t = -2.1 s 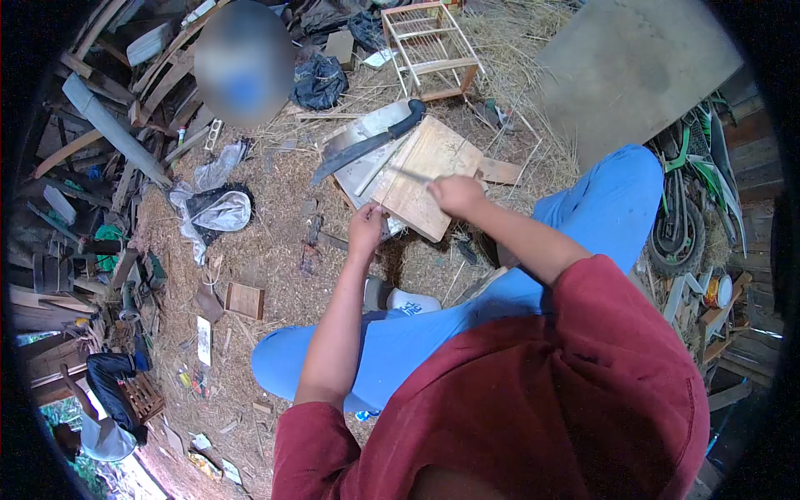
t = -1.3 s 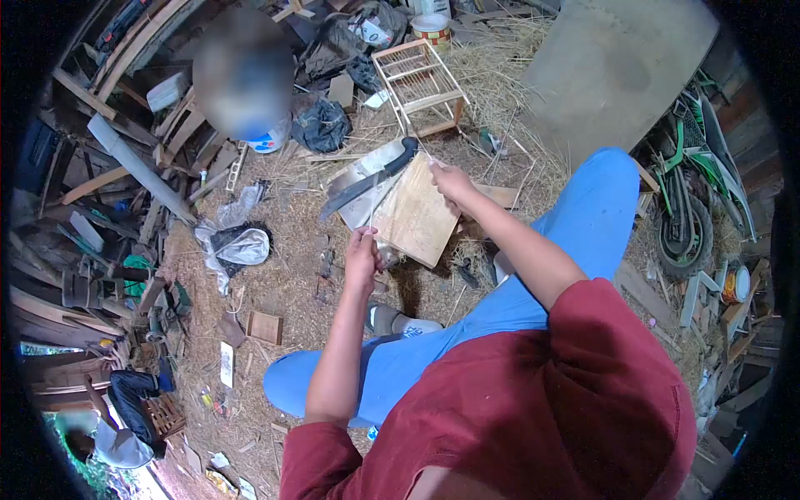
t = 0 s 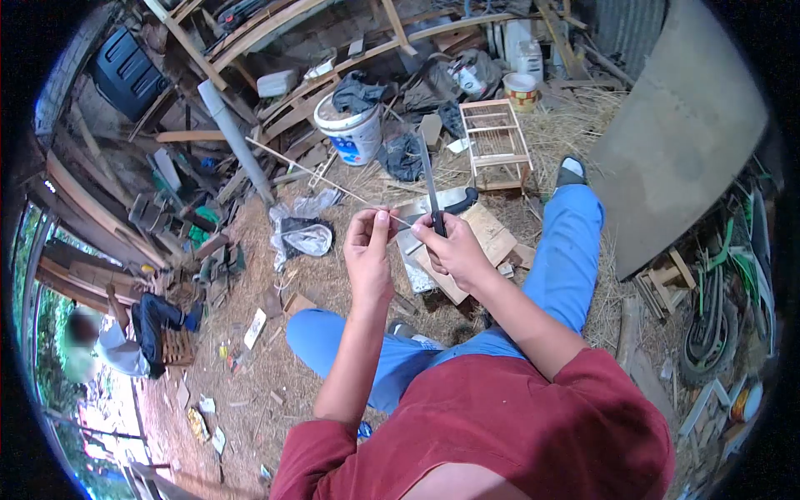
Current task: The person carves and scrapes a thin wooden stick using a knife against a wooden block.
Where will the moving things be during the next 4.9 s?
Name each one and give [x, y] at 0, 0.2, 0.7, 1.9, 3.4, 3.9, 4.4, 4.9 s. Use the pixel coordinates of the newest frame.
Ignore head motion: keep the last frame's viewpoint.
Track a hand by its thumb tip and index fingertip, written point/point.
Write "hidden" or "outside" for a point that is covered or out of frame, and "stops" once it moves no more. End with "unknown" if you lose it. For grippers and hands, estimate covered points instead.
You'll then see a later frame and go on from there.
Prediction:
small black-handled knife: [431, 192] [441, 184] [469, 233] [456, 263] [450, 267] [453, 265] [448, 265] [453, 248]
thin wooden stick: [331, 184] [344, 180] [417, 216] [416, 258] [412, 255] [411, 249] [407, 255] [396, 250]
left hand: [379, 214]/[382, 211] [374, 199]/[374, 193] [415, 217]/[415, 216] [429, 251]/[429, 249] [427, 247]/[427, 247] [426, 246]/[426, 246] [427, 249]/[426, 248] [417, 245]/[419, 247]
right hand: [415, 227]/[418, 233] [427, 219]/[429, 224] [464, 235]/[464, 250] [460, 264]/[463, 280] [453, 269]/[455, 284] [457, 269]/[459, 284] [457, 269]/[461, 286] [458, 257]/[462, 276]

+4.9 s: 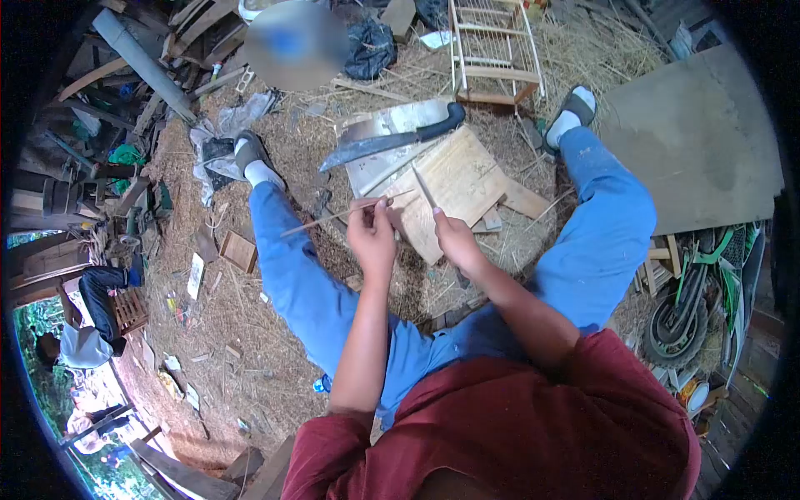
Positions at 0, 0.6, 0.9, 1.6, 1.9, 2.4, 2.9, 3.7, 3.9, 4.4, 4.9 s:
small black-handled knife: [429, 196] [402, 67] [415, 57] [413, 83] [407, 112] [425, 63] [396, 127] [386, 148] [403, 73] [392, 158] [439, 36]
thin wooden stick: [349, 211] [369, 182] [400, 174] [422, 103] [398, 110] [406, 116] [390, 128] [379, 141] [377, 146] [385, 145] [386, 146]
left hand: [380, 203]/[382, 205] [402, 200]/[401, 195] [401, 170]/[387, 163] [424, 112]/[434, 123] [403, 126]/[414, 129] [409, 135]/[415, 136] [391, 151]/[404, 149] [378, 170]/[387, 165] [383, 174]/[388, 172] [388, 176]/[391, 177] [395, 177]/[401, 171]
right hand: [436, 210]/[439, 236] [403, 107]/[416, 114] [428, 99]/[444, 105] [444, 90]/[451, 100] [437, 121]/[447, 115] [443, 73]/[452, 85] [420, 137]/[430, 127] [411, 156]/[425, 143] [425, 82]/[445, 89] [419, 165]/[442, 148] [460, 53]/[476, 71]

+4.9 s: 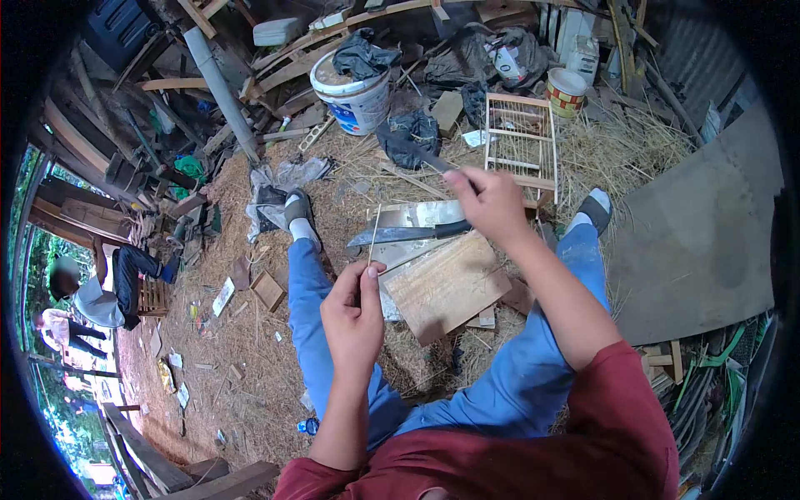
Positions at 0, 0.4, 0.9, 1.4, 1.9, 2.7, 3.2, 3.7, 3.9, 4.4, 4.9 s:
small black-handled knife: [432, 160] [390, 233] [412, 203] [380, 261] [382, 254] [459, 142] [433, 161] [433, 163] [435, 162] [413, 202] [405, 239]
thin wooden stick: [371, 247] [369, 246] [373, 246] [380, 246] [383, 244] [392, 247] [404, 248] [411, 248] [412, 248] [409, 232] [407, 233]
left hand: [372, 271]/[380, 268] [370, 263]/[382, 265] [371, 263]/[380, 264] [378, 270]/[386, 269] [380, 266]/[391, 270] [388, 269]/[401, 275] [404, 263]/[411, 262] [409, 262]/[415, 264] [409, 255]/[418, 259] [407, 240]/[417, 246] [402, 250]/[413, 258]
right hand: [444, 177]/[462, 191] [405, 242]/[428, 234] [417, 209]/[440, 220] [397, 267]/[430, 257] [399, 264]/[425, 251] [458, 155]/[465, 175] [425, 195]/[431, 206] [424, 207]/[428, 208] [423, 206]/[428, 209] [430, 215]/[436, 224] [417, 251]/[441, 245]

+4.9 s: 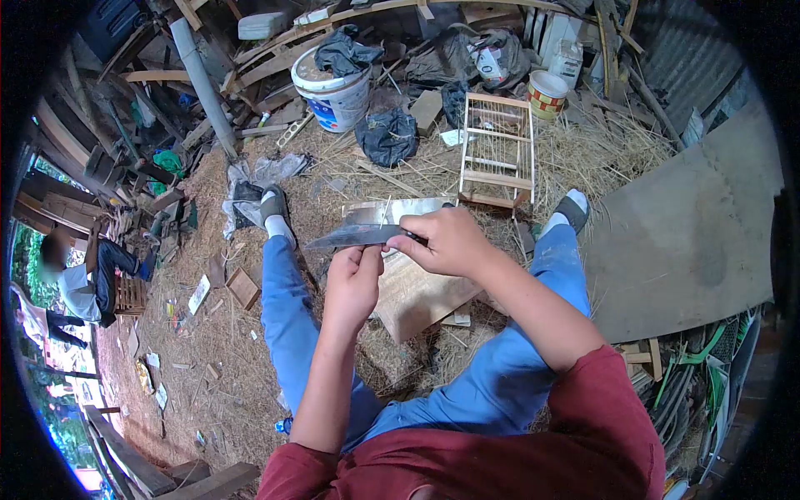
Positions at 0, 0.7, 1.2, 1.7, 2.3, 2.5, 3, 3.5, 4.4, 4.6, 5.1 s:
small black-handled knife: [379, 234] [386, 217] [420, 174] [418, 177] [428, 168] [449, 162] [431, 207] [420, 254] [399, 269] [408, 259] [400, 270]
thin wooden stick: [381, 229] [367, 232] [374, 232] [378, 233] [396, 240] [396, 237] [394, 257] [376, 271] [369, 280] stops
left hand: [376, 245]/[387, 253] [367, 241]/[379, 251] [369, 241]/[383, 253] [373, 240]/[388, 253] [398, 246]/[405, 256] [381, 259]/[384, 265] [364, 281]/[361, 283] [359, 291]/[357, 294] stops
right hand: [391, 246]/[415, 240] [397, 226]/[423, 225] [423, 174]/[435, 204] [414, 193]/[417, 212] [413, 202]/[419, 204] [429, 188]/[437, 193] [435, 222]/[436, 225] [425, 266]/[428, 267] [401, 275]/[409, 285] [408, 269]/[416, 278] [404, 277]/[413, 285]

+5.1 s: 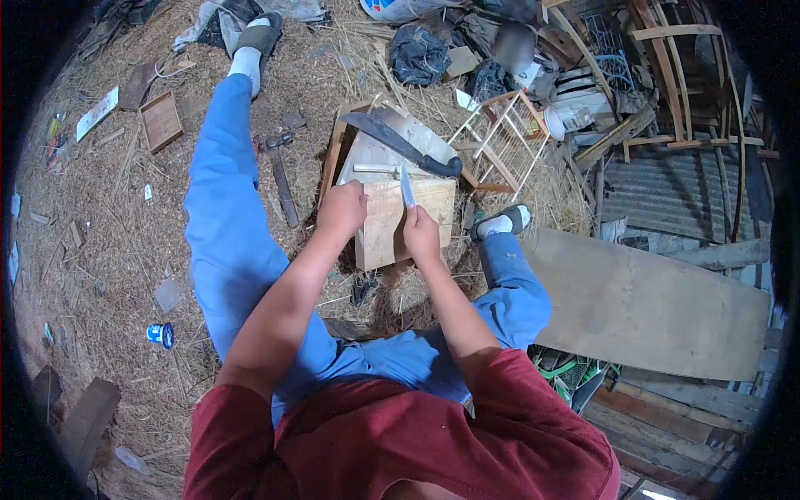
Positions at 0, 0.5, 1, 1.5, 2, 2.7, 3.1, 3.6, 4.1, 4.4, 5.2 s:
small black-handled knife: [408, 196] [411, 203] [412, 197] [418, 196] [403, 206] [433, 191] [428, 191] [427, 192] [420, 197] [419, 198] [393, 210]
left hand: [364, 196]/[357, 197] [366, 196]/[357, 198] [366, 197]/[359, 197] [366, 197]/[358, 197] [349, 204]/[341, 204] [361, 197]/[359, 193] stops
right hand: [412, 206]/[409, 217] [413, 211]/[410, 221] [414, 207]/[413, 217] [413, 209]/[409, 220] [406, 216]/[404, 227] [436, 200]/[431, 209] [430, 201]/[426, 212] [425, 202]/[420, 217] [419, 206]/[414, 218] [414, 210]/[408, 221] [396, 222]/[394, 231]

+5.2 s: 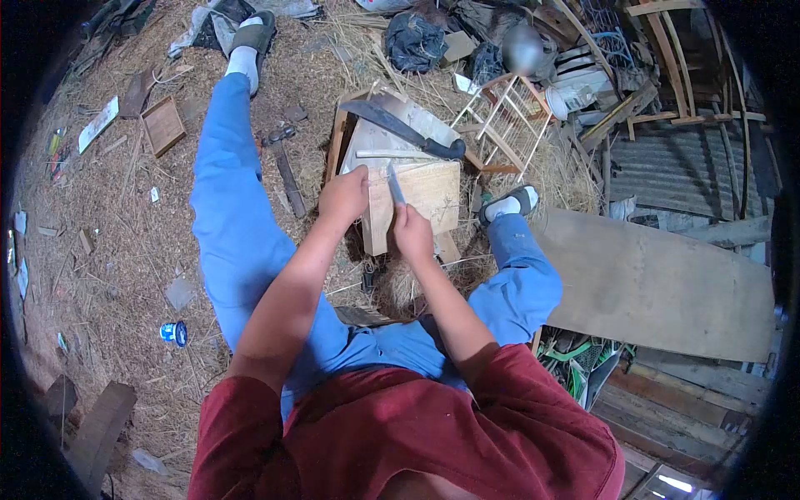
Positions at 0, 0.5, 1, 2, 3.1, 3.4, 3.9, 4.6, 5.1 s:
small black-handled knife: [398, 194] [389, 198] [389, 197] [398, 196] [403, 193] [417, 186] [437, 185] [448, 200] [514, 213]
thin wooden stick: [380, 180] [379, 181] [377, 181] [380, 181] [382, 181] [386, 188] [392, 185] [389, 169] [412, 197]
left hand: [366, 181]/[362, 182] [366, 181]/[363, 182] [359, 183]/[355, 183] [366, 179]/[360, 180] [366, 179]/[360, 182] [367, 183]/[361, 185] [353, 174]/[352, 173] [396, 178]/[400, 172] [416, 176]/[419, 194]
right hand: [402, 205]/[400, 215] [392, 207]/[391, 219] [393, 208]/[392, 217] [402, 205]/[400, 217] [402, 205]/[400, 219] [416, 199]/[414, 209] [429, 203]/[434, 203] [430, 211]/[424, 214] [516, 231]/[490, 237]

